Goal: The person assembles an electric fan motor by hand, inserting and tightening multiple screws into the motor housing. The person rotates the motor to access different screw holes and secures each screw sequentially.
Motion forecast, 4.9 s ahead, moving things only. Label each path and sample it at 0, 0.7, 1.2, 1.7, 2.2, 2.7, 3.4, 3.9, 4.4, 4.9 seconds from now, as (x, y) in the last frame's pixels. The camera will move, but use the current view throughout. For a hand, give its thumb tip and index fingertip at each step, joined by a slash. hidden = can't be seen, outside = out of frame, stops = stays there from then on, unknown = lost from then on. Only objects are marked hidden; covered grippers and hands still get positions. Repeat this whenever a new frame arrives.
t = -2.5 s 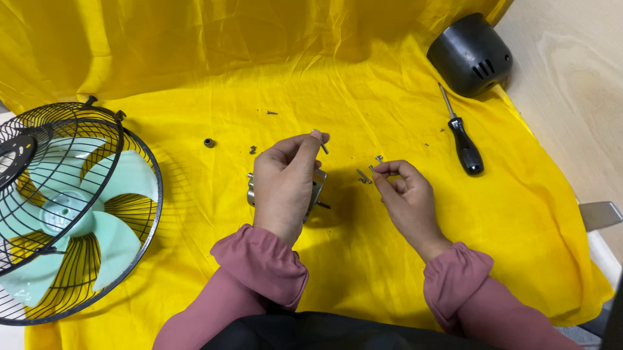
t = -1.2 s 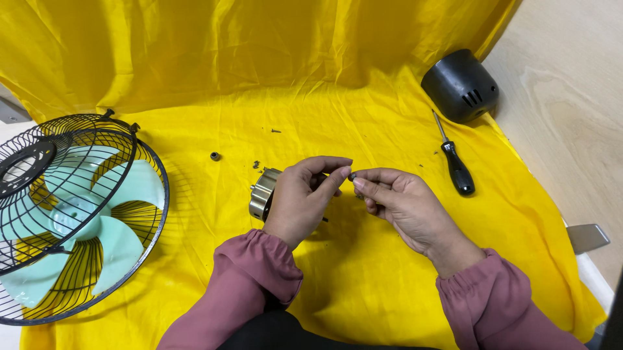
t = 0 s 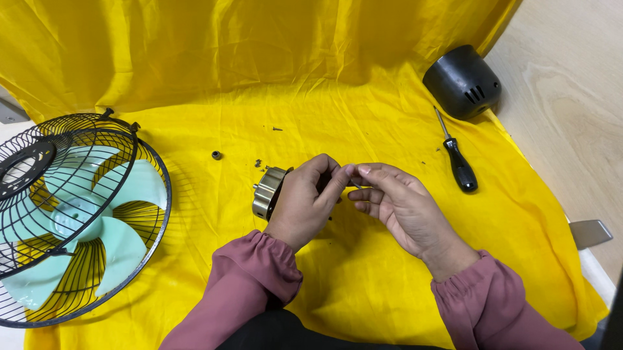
left hand: (350, 169)/(339, 183) (353, 172)/(342, 185) (356, 178)/(344, 182) (349, 179)/(342, 181) (352, 180)/(344, 180) stops

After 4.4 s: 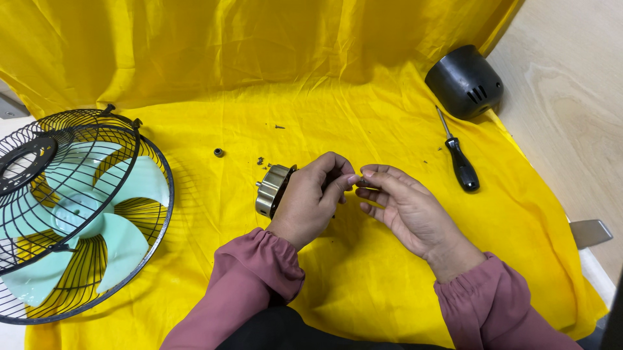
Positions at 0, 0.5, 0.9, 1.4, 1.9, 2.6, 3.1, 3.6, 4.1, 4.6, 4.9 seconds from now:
right hand: (374, 173)/(365, 172) (370, 177)/(359, 179) (381, 190)/(370, 171) (374, 183)/(368, 169) (373, 178)/(357, 182) (371, 177)/(360, 180) (377, 175)/(358, 179) (375, 184)/(366, 172) (376, 176)/(362, 177) (374, 179)/(358, 178) (374, 184)/(366, 170)

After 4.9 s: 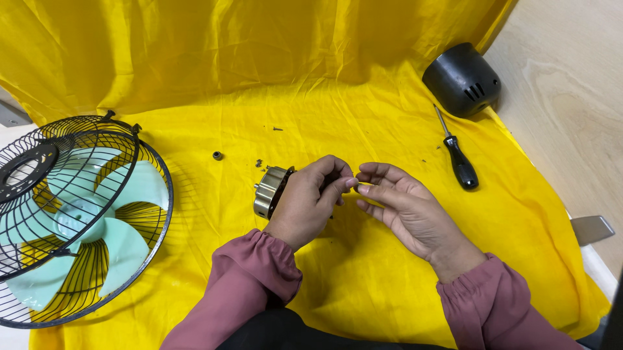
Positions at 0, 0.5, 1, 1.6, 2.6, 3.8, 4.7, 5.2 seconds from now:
right hand: (372, 185)/(364, 171) (374, 185)/(368, 170) (372, 181)/(358, 182) (371, 180)/(354, 184) (375, 176)/(357, 183) (371, 180)/(354, 185) (376, 182)/(362, 183) (375, 180)/(361, 186)

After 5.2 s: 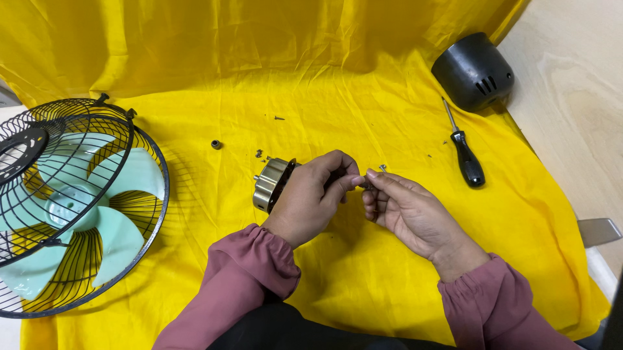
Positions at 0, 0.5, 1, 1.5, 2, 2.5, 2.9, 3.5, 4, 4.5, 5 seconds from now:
left hand: (359, 178)/(352, 180) (359, 179)/(353, 180) (358, 176)/(351, 178) (357, 177)/(350, 179) (356, 175)/(350, 177) (351, 174)/(348, 176) (353, 176)/(346, 178) (352, 174)/(346, 178) (350, 175)/(346, 178) (350, 174)/(347, 177) (362, 179)/(344, 159)
right hand: (379, 175)/(365, 181) (378, 186)/(369, 180) (384, 175)/(362, 185) (377, 181)/(361, 192) (386, 178)/(363, 181) (376, 175)/(367, 171) (371, 177)/(361, 175) (375, 182)/(367, 171) (372, 186)/(360, 180) (373, 182)/(355, 182) (377, 179)/(365, 176)

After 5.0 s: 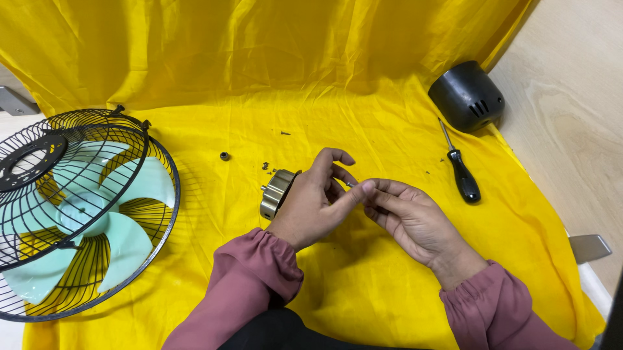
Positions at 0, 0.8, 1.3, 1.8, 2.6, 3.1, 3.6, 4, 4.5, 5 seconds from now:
long silver screw: (359, 192) (358, 191) (362, 187) (361, 188) (360, 189) (364, 188) (368, 188) (365, 192) (362, 177) (365, 185)
left hand: (366, 188)/(348, 169) (358, 196)/(355, 190) (375, 202)/(354, 181) (365, 185)/(352, 195) (365, 195)/(356, 194) (373, 206)/(357, 175) (365, 185)/(359, 198) (369, 201)/(360, 194) (366, 188)/(352, 178) (362, 182)/(352, 200)

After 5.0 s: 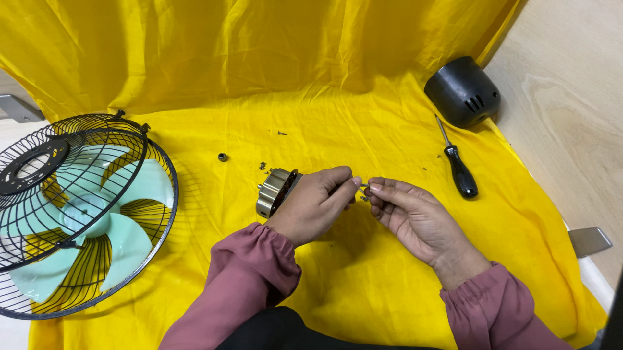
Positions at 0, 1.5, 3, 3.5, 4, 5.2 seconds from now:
long silver screw: (363, 185) (359, 184) (425, 173) (399, 191) hidden hidden
left hand: (359, 181)/(350, 199) (353, 181)/(344, 203) (342, 176)/(335, 170) (325, 184)/(323, 180) (326, 184)/(323, 180) (242, 159)/(245, 153)
right hand: (384, 187)/(373, 186) (386, 194)/(386, 192) (427, 177)/(426, 177) (401, 200)/(399, 191) (377, 215)/(374, 207) (366, 217)/(374, 196)

